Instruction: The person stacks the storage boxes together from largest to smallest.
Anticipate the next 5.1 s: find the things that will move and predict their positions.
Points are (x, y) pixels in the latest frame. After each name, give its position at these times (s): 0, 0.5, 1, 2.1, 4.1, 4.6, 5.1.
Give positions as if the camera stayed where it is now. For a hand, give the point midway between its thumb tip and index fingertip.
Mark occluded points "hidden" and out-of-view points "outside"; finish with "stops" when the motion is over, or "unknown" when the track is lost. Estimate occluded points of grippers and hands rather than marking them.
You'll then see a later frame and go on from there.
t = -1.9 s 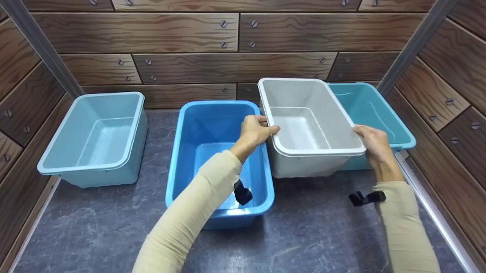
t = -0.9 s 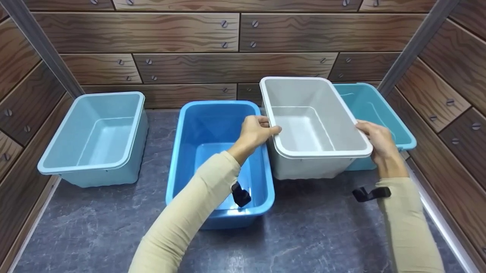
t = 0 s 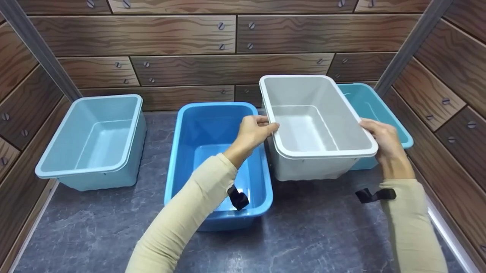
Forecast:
right hand: (361, 125) (362, 124) (366, 123) (370, 121) unknown

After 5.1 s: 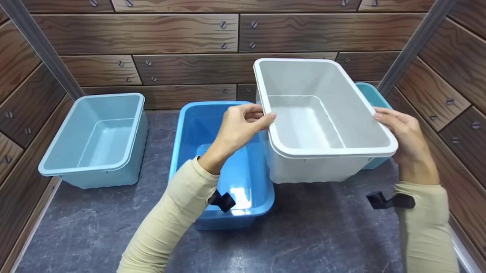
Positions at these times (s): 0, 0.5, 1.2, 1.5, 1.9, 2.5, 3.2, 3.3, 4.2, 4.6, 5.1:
white plastic storage box: (319, 119) (316, 118) (313, 119) (311, 119) (309, 119) (303, 120) (297, 120) (296, 120) (288, 120) (285, 119) (279, 121)
left hand: (278, 118) (275, 117) (270, 117) (268, 117) (265, 118) (259, 117) (252, 118) (251, 118) (242, 119) (238, 117) (233, 119)
right hand: (374, 116) (372, 116) (368, 117) (366, 117) (363, 117) (357, 117) (351, 118) (351, 118) (343, 118) (340, 118) (336, 120)

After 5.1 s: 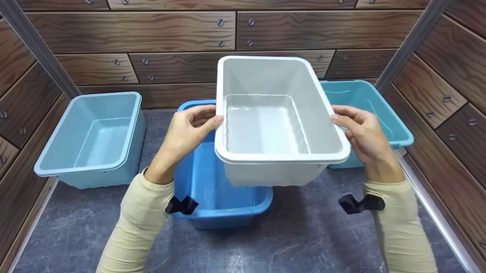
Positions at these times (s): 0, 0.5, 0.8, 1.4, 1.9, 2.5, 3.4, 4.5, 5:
white plastic storage box: (276, 120) (271, 121) (268, 121) (263, 122) (259, 122) (252, 123) (243, 123) (235, 125) (229, 125)
left hand: (230, 118) (224, 118) (221, 119) (216, 120) (212, 121) (204, 121) (196, 121) (189, 123) (182, 124)
right hand: (333, 118) (328, 119) (326, 119) (322, 120) (319, 121) (312, 120) (303, 122) (297, 124) (291, 122)

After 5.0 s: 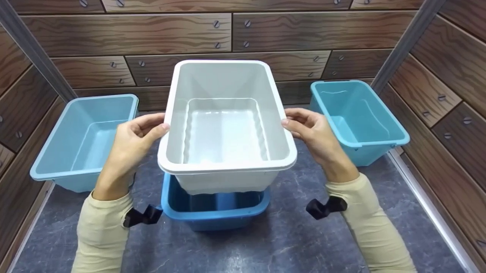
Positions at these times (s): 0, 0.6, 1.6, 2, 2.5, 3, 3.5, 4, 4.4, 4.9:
white plastic storage box: (226, 126) (218, 128) (212, 135) (213, 137) (213, 138) (214, 144) (212, 146) (212, 147) stops
left hand: (178, 126) (171, 129) (167, 137) (168, 140) (171, 144) (172, 148) (173, 149) (174, 151) stops
right hand: (287, 123) (279, 123) (274, 129) (272, 133) (270, 138) (268, 139) (266, 141) (266, 144) stops

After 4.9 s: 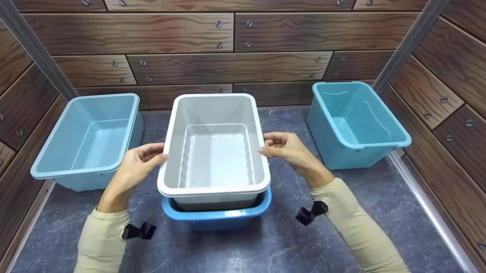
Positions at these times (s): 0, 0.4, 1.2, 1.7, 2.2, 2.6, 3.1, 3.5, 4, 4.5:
left hand: (177, 154) (177, 154) (178, 157) (178, 158) (178, 160) stops
right hand: (266, 148) (266, 150) (266, 152) (265, 153) (264, 155) (265, 157) (265, 158) (264, 158) (266, 159) (267, 154)

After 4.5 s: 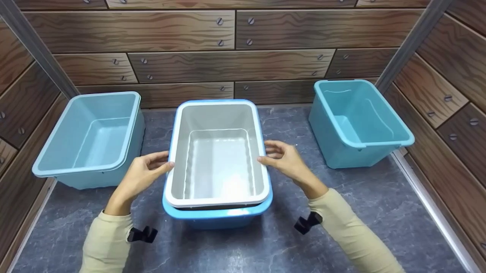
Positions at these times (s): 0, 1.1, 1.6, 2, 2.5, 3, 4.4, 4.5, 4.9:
white plastic storage box: (217, 156) (235, 150) (241, 147) (245, 144) (250, 140) (252, 137) (254, 142) stops
large bright blue storage box: (218, 215) (237, 208) (244, 204) (248, 201) (253, 195) (255, 191) (257, 198) stops
left hand: (181, 161) (200, 157) (207, 154) (211, 151) (216, 147) (218, 143) (217, 151) (216, 151) (201, 152)
right hand: (268, 153) (283, 150) (289, 147) (292, 145) (295, 141) (297, 138) (301, 146) (301, 145) (305, 139)

